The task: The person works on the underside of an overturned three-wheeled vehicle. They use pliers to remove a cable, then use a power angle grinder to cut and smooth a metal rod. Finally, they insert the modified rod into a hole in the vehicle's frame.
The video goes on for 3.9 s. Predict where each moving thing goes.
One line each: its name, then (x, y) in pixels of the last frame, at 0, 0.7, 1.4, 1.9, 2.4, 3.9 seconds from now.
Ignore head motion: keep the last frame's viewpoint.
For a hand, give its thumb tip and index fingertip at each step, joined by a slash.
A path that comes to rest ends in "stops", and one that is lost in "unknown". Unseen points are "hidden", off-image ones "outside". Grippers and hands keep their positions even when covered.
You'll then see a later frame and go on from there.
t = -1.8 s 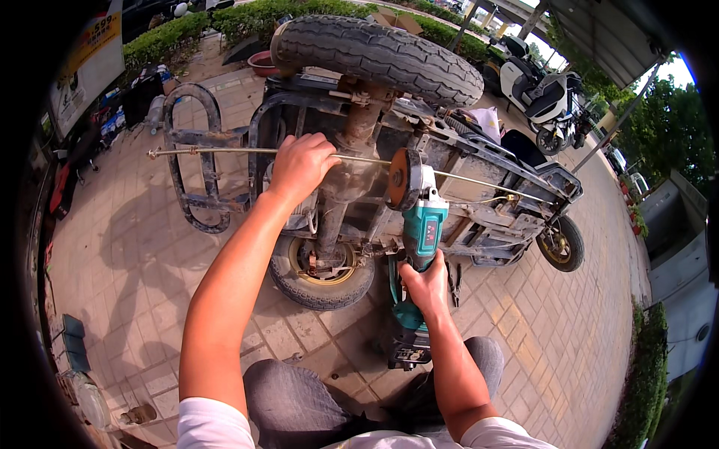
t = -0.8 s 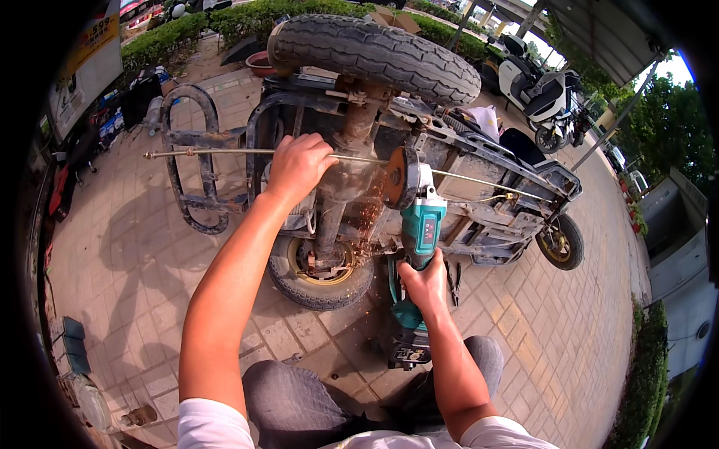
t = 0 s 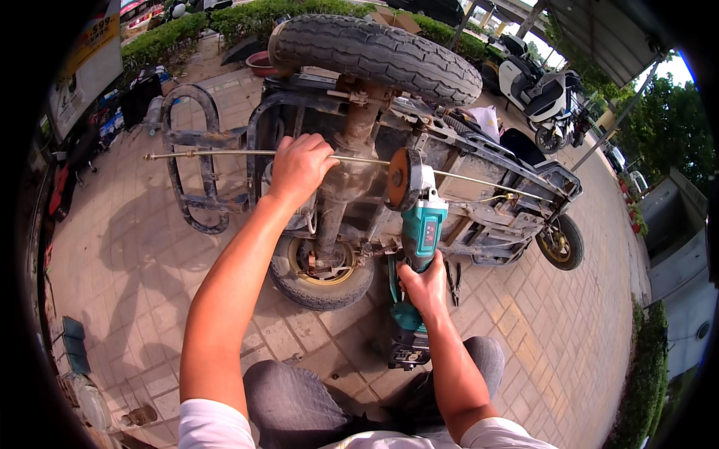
teal cordless angle grinder: (422, 246) (422, 245) (455, 253) (489, 270) (509, 273) (426, 269)
long thin metal rod: (462, 176) (461, 177) (487, 183) (461, 175) (464, 205) (499, 263)
thin metal rod piece with end fitting: (261, 153) (261, 153) (267, 162) (279, 207) (284, 236) (224, 287)
left hand: (335, 163)/(328, 156) (334, 163)/(328, 155) (334, 167)/(325, 162) (348, 181)/(337, 183) (352, 221)/(341, 220) (430, 309)/(424, 300)
right hand: (403, 264)/(418, 253) (403, 264)/(418, 254) (430, 273)/(444, 262) (466, 286)/(477, 273) (488, 290)/(494, 278) (478, 271)/(473, 270)

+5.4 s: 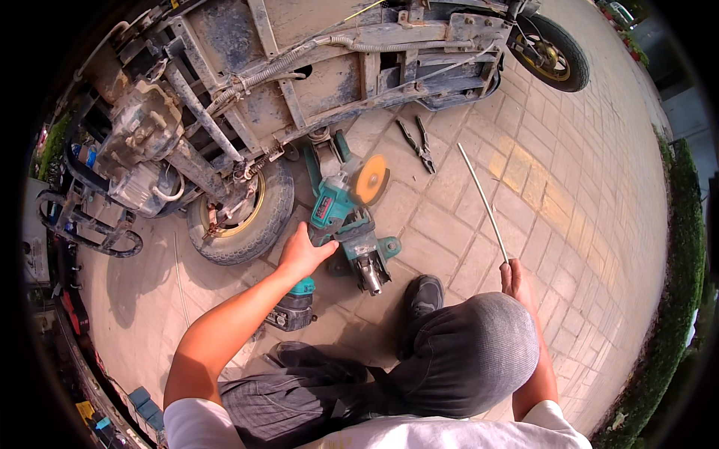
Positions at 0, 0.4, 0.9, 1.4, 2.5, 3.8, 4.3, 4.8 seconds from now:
long thin metal rod: (498, 233) (463, 261) (448, 257) (453, 250) (442, 273) (439, 254) stops
right hand: (502, 266)/(504, 268) (477, 279)/(478, 282) (463, 273)/(464, 276) (467, 266)/(468, 272) (439, 270)/(438, 278) (440, 255)/(440, 255) stops

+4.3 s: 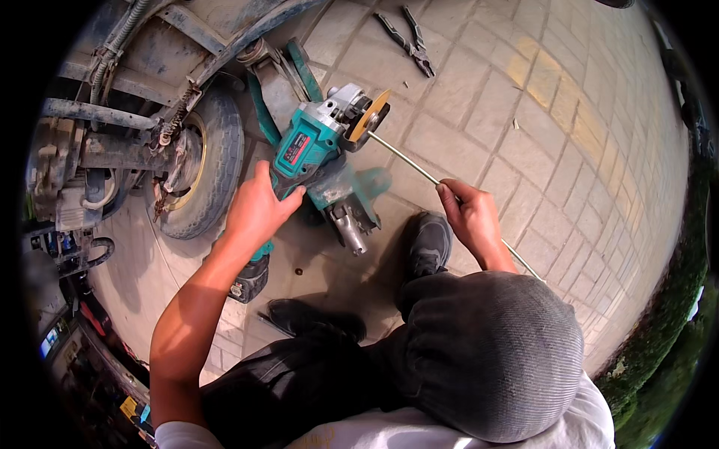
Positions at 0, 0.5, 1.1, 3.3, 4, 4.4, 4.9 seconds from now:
long thin metal rod: (440, 185) (437, 184) (438, 182) (431, 196) stops
right hand: (442, 189)/(442, 186) (439, 189)/(438, 186) (440, 186)/(440, 186) (434, 195)/(434, 212) (438, 187)/(440, 205) (438, 185)/(440, 208) (438, 187)/(439, 211)

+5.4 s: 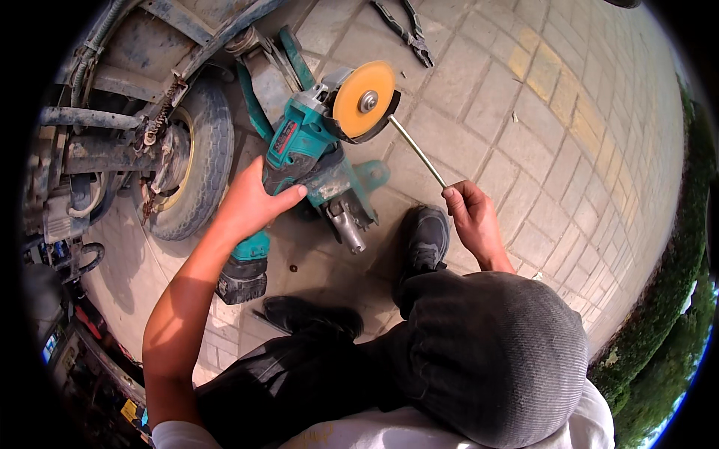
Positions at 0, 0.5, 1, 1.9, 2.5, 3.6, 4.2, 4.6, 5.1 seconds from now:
right hand: (443, 190)/(447, 201) (437, 189)/(454, 197) (439, 182)/(457, 191) (444, 182)/(458, 190) (445, 181)/(455, 195) (446, 189)/(458, 193) (448, 188)/(461, 193) (445, 191)/(454, 195) (445, 189)/(446, 201)

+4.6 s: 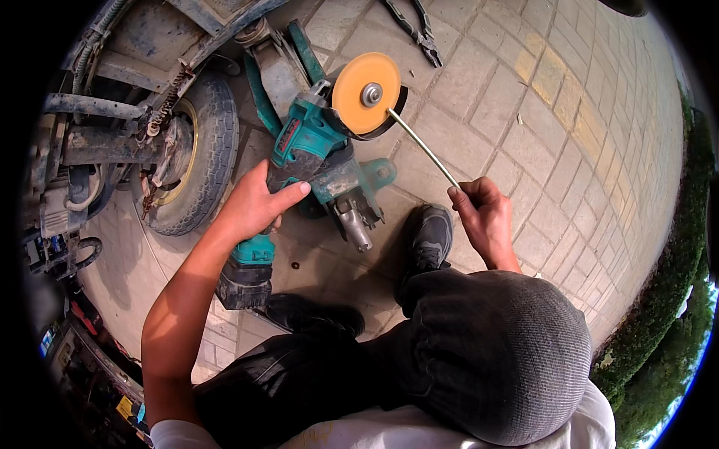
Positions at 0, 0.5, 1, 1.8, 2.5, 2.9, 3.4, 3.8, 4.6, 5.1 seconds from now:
teal cordless angle grinder: (297, 161) (298, 161) (297, 159) (297, 160) (298, 160) (297, 159) (298, 160) (295, 158) (201, 240) (220, 356)
long thin metal rod: (456, 185) (452, 187) (450, 188) (464, 177) (459, 178) (453, 181) (448, 188) (454, 190) (496, 119) (508, 101)
left hand: (309, 187)/(291, 176) (309, 187)/(291, 176) (309, 186)/(292, 176) (309, 187)/(291, 178) (308, 185)/(294, 178) (309, 187)/(292, 177) (310, 186)/(294, 177) (310, 185)/(297, 175) (214, 293)/(212, 285) (215, 353)/(229, 353)
right hand: (453, 192)/(462, 196) (454, 190)/(454, 202) (452, 192)/(456, 203) (458, 182)/(476, 193) (454, 184)/(468, 193) (451, 186)/(460, 199) (451, 183)/(450, 211) (461, 184)/(451, 213) (488, 125)/(492, 142) (502, 115)/(509, 132)

